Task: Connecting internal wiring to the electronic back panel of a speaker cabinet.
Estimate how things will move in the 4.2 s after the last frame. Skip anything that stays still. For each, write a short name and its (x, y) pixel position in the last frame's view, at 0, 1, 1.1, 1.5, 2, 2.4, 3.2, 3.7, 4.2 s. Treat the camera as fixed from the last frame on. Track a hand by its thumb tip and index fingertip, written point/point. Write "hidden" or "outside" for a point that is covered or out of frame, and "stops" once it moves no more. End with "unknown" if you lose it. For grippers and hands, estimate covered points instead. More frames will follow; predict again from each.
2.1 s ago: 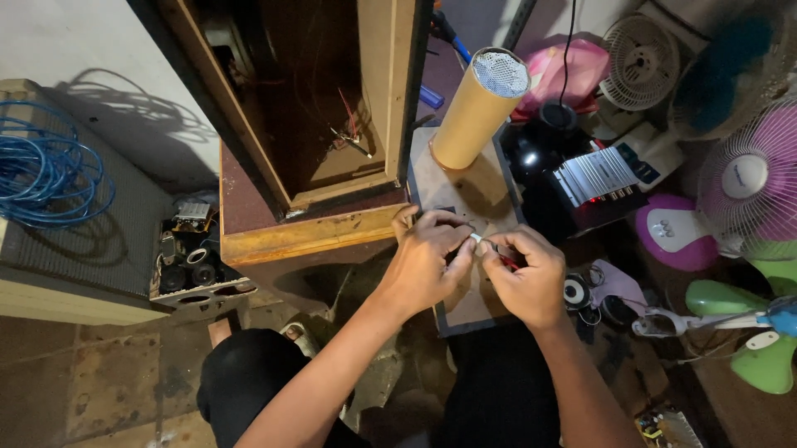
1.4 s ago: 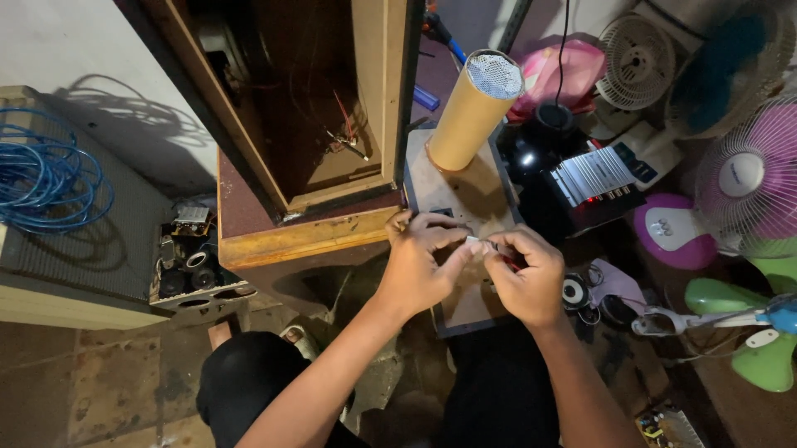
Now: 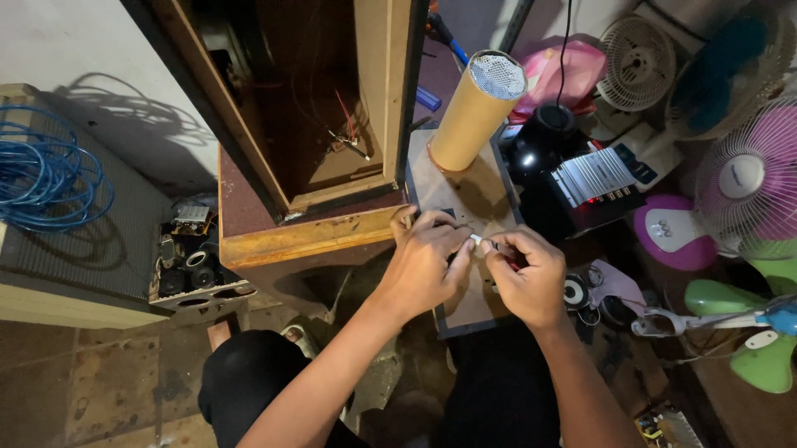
small metal blade tool: hidden hidden (541, 231) (491, 277) stops
left hand: (469, 245)/(468, 240) (469, 248)/(481, 239) (474, 255)/(475, 246) (483, 268)/(478, 268) stops
right hand: (489, 244)/(485, 248) (549, 234)/(524, 215) (554, 245)/(533, 228) (506, 283)/(496, 272) (497, 280)/(489, 270) (496, 277)/(487, 270) (498, 285)/(493, 265) (489, 283)/(492, 264) (488, 281)/(492, 262)

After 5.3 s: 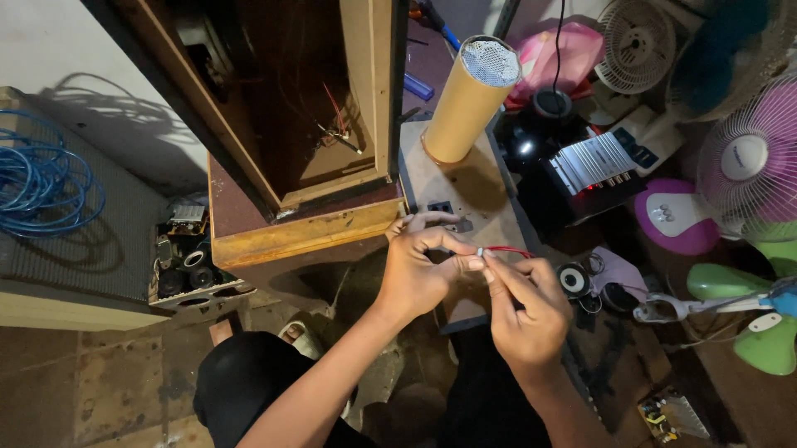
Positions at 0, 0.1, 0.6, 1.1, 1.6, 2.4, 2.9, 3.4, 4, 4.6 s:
left hand: (487, 258)/(475, 257) (485, 259)/(474, 258) (482, 260)/(474, 258) (482, 262)/(475, 259) (485, 261)/(471, 251) (484, 258)/(476, 256) (483, 257)/(475, 253) (483, 261)/(472, 254) (483, 256)/(477, 251) (479, 257)/(470, 228)
right hand: (487, 269)/(490, 252) (489, 267)/(492, 251) (489, 277)/(499, 247) (484, 274)/(494, 247) (487, 266)/(486, 255) (489, 267)/(490, 251) (494, 270)/(497, 248) (486, 271)/(488, 251) (493, 266)/(487, 250) (504, 263)/(501, 249)

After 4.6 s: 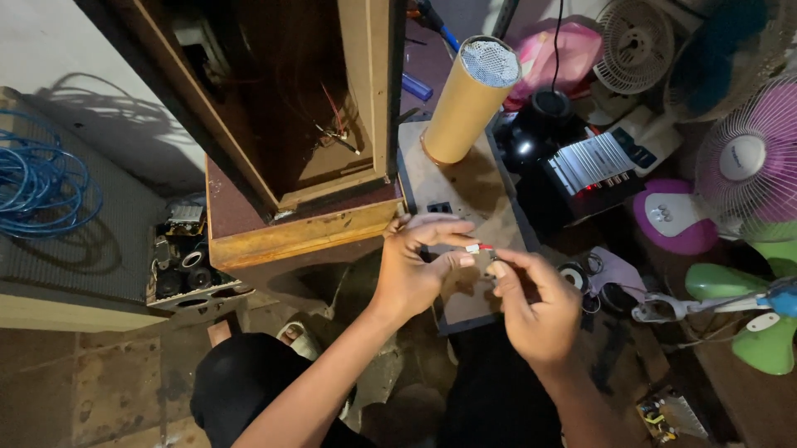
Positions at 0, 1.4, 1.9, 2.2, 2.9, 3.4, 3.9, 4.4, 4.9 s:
small metal blade tool: (489, 269) hidden hidden hidden hidden (522, 273) (497, 274) (514, 266) (521, 266)
left hand: (477, 257)/(468, 228) (480, 258)/(474, 244) (480, 259)/(474, 246) (480, 258)/(474, 246) (477, 254)/(472, 230) (479, 252)/(475, 225) (472, 250)/(474, 222) (472, 247)/(480, 244) (478, 251)/(479, 227)
right hand: (502, 263)/(499, 250) (493, 270)/(492, 257) (493, 267)/(490, 256) (491, 268)/(488, 255) (511, 259)/(514, 253) (488, 247)/(483, 250) (482, 246)/(493, 260) (493, 244)/(487, 251) (491, 246)/(489, 253)

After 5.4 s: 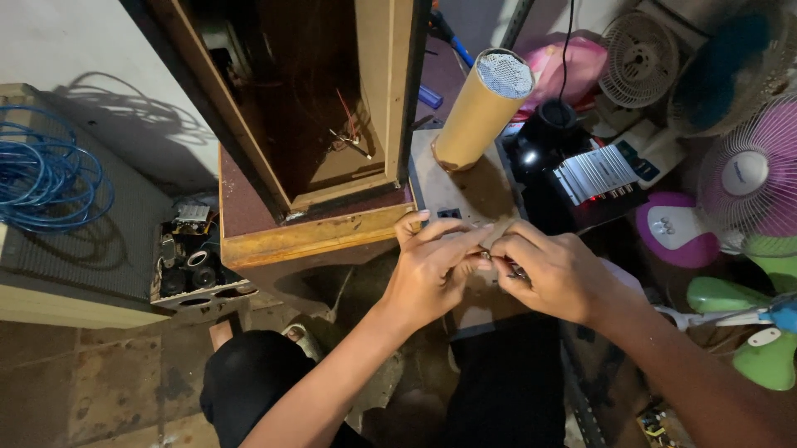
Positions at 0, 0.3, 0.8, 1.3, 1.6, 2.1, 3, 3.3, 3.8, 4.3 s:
small metal blade tool: (517, 270) (534, 263) (545, 265) (554, 267) (546, 266) (530, 266) (535, 265) (536, 267) (530, 265) (527, 265)
left hand: (489, 256)/(489, 232) (486, 256)/(491, 246) (465, 256)/(469, 250) (457, 253)/(465, 245) (464, 247)/(472, 231) (469, 251)/(472, 245) (477, 255)/(479, 243) (478, 252)/(479, 241) (469, 243)/(482, 240) (473, 247)/(482, 245)
right hand: (496, 250)/(499, 259) (516, 246)/(514, 252) (530, 253)/(535, 251) (522, 271)/(525, 279) (528, 259)/(535, 252) (486, 255)/(482, 252) (489, 259)/(481, 252) (489, 255)/(484, 248) (492, 244)/(481, 251) (486, 248)/(479, 257)

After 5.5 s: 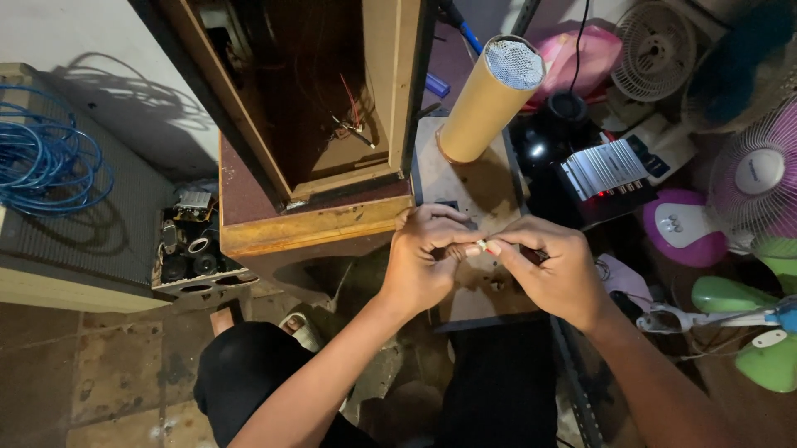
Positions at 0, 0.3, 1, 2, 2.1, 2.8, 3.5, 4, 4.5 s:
red wire with white connector: (484, 246) (484, 244) (501, 252) (502, 259) stops
small metal blade tool: (539, 255) (541, 254) hidden (540, 287) stops
left hand: (481, 243)/(483, 231) (482, 243)/(481, 233) (485, 254)/(484, 248) (484, 283)/(489, 268) (494, 281)/(491, 273) (488, 280)/(492, 271) (490, 283)/(496, 272) (491, 279)/(495, 269) (492, 274)/(491, 265)
right hand: (493, 239)/(488, 243) (493, 238)/(488, 242) (505, 289)/(500, 279) (492, 277)/(488, 269) (492, 279)/(485, 273) (491, 278)/(482, 293) (499, 277)/(489, 302) (498, 274)/(489, 300) (505, 274)/(489, 296)

